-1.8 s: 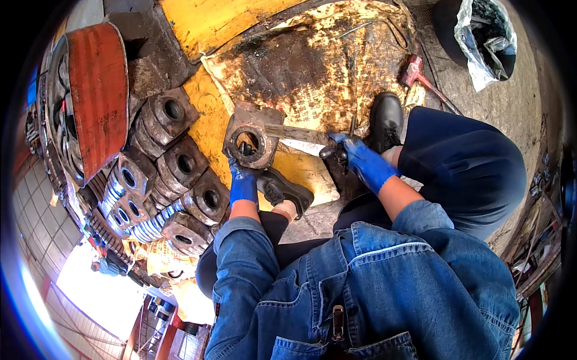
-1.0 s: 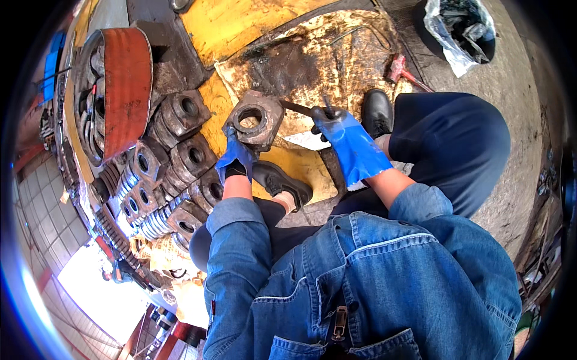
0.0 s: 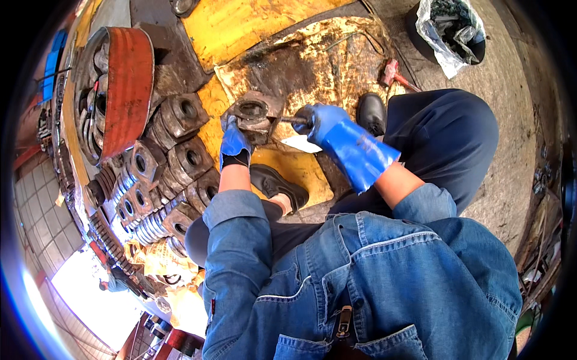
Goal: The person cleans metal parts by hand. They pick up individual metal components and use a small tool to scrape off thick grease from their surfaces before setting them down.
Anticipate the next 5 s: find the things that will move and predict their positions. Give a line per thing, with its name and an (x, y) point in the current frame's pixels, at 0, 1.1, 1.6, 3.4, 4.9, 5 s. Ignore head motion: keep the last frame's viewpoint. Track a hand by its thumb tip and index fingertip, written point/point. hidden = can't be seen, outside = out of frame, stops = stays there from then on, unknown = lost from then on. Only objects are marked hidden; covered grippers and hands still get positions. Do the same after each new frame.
flat metal scraper with thin rod: (290, 119) (276, 101) (259, 130) (297, 9) (220, 28) (197, 32)
left hand: (232, 113)/(244, 105) (233, 130)/(243, 124) (236, 129)/(247, 124) (255, 121)/(246, 115) (198, 38)/(230, 26) (174, 59)/(197, 43)
right hand: (299, 128)/(304, 121) (284, 110)/(287, 104) (288, 140)/(272, 127) (311, 25)/(314, 10) (222, 65)/(219, 38) (206, 72)/(205, 59)

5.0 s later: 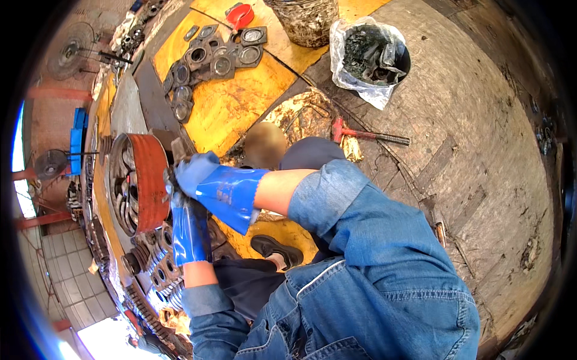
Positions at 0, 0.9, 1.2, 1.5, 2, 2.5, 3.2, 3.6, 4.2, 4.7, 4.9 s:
flat metal scraper with thin rod: (180, 155) (215, 212) (209, 206) (214, 208) (218, 203) stops
bent green wire hook: (302, 111) (302, 111) (302, 111) (299, 114) (274, 118) (273, 131) (278, 148) (278, 149) (256, 160) (253, 165) (278, 145)
left hand: (172, 172)/(183, 160) (204, 229)/(204, 222) (202, 219)/(202, 214) (207, 220)/(206, 212) (212, 214)/(213, 204) (208, 210)/(209, 202) (208, 213)/(209, 206) (210, 208)/(210, 204) stops
right hand: (190, 177)/(189, 169) (332, 122)/(337, 112) (333, 113)/(338, 107) (324, 115)/(331, 106) (299, 126)/(297, 128) (294, 145)/(296, 146) (299, 151)/(297, 157) (293, 155)/(290, 162) (275, 158)/(269, 164) (270, 169)/(268, 174) (301, 149)/(297, 153)

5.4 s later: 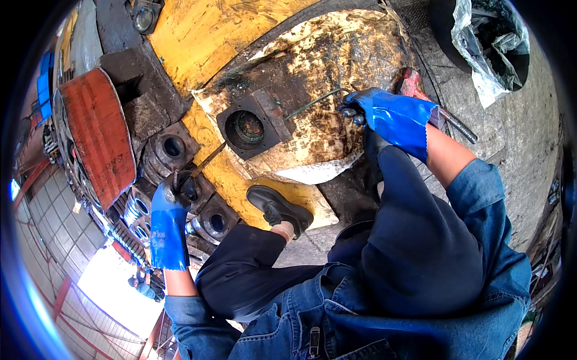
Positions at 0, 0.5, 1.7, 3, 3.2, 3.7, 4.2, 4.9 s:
flat metal scraper with thin rod: (200, 166) (198, 170) (198, 172) (191, 132) (219, 86) (328, 91) (311, 126) (306, 118)
bent green wire hook: (325, 96) (274, 127) (270, 128) (348, 45) (360, 34) stops
left hand: (188, 187)/(189, 176) (190, 184)/(188, 174) (195, 186)/(194, 176) (174, 167)/(169, 164) (224, 109)/(220, 82) (225, 137)/(218, 136) (240, 148)/(246, 152) (239, 149)/(246, 151)
right hand: (345, 106)/(344, 111) (295, 126)/(297, 137) (296, 119)/(298, 135) (319, 86)/(300, 67) (301, 100)/(279, 74) (351, 90)/(340, 83) (334, 146)/(320, 130) (321, 135)/(315, 128)

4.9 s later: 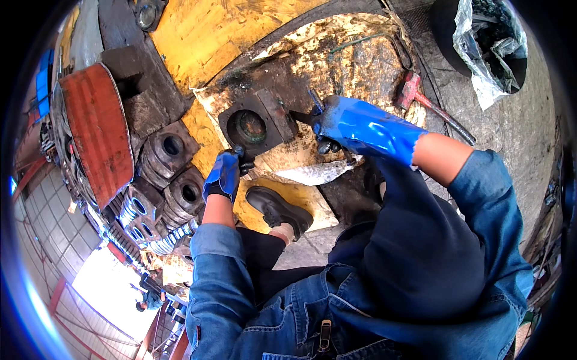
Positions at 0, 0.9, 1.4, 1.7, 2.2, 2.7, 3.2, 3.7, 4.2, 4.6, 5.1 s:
flat metal scraper with thin rod: (309, 118) (307, 89) (482, 82) (481, 96) hidden (299, 150) (273, 109) (291, 126) (293, 91) (253, 100) (270, 89)
left hand: (239, 150)/(246, 152) (239, 146)/(246, 151) (236, 153)/(239, 155) (191, 176)/(195, 168) (124, 250)/(124, 215) (157, 211)/(151, 201) (158, 219)/(152, 207) (168, 214)/(157, 198) (164, 207)/(162, 193) (167, 200)/(165, 189) (173, 190)/(167, 182)
right hand: (325, 134)/(318, 127) (316, 118)/(321, 103) (493, 108)/(487, 105) (487, 122)/(477, 111) unknown

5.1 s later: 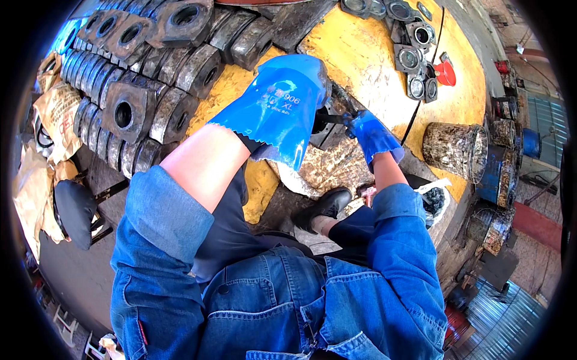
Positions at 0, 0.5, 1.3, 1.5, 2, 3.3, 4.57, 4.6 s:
flat metal scraper with thin rod: (338, 119) (335, 123) (439, 175) (439, 211) (409, 204) (326, 128) (320, 125) (319, 123)
left hand: (318, 86)/(312, 75) (318, 86)/(311, 77) (298, 81)/(296, 72) (298, 83)/(294, 72) (307, 91)/(304, 81) (302, 90)/(297, 72) stops
right hand: (343, 114)/(346, 122) (344, 118)/(344, 125) (459, 184)/(454, 179) (444, 215)/(441, 213) (401, 208)/(403, 210) (346, 129)/(346, 127) (333, 119)/(328, 123) (335, 116)/(328, 119)

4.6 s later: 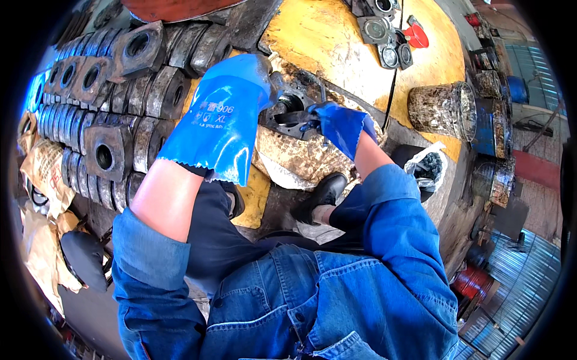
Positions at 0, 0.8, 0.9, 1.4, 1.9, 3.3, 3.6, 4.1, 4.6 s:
flat metal scraper with thin rod: (298, 117) (272, 100) (271, 104) (267, 125) (330, 98) (424, 137) (312, 110) (304, 115) (290, 112)
left hand: (272, 88)/(264, 75) (268, 88)/(259, 76) (268, 88)/(260, 74) (267, 86)/(258, 75) (255, 75)/(245, 65) (275, 85)/(268, 73) (270, 90)/(259, 76) (262, 95)/(260, 83) (263, 86)/(255, 77)
right hand: (312, 106)/(307, 110) (282, 101)/(281, 103) (278, 101)/(279, 101) (275, 106)/(277, 105) (354, 105)/(342, 98) (438, 155)/(436, 147) (317, 110)/(314, 117) (311, 113)/(312, 117) (301, 117)/(306, 116)

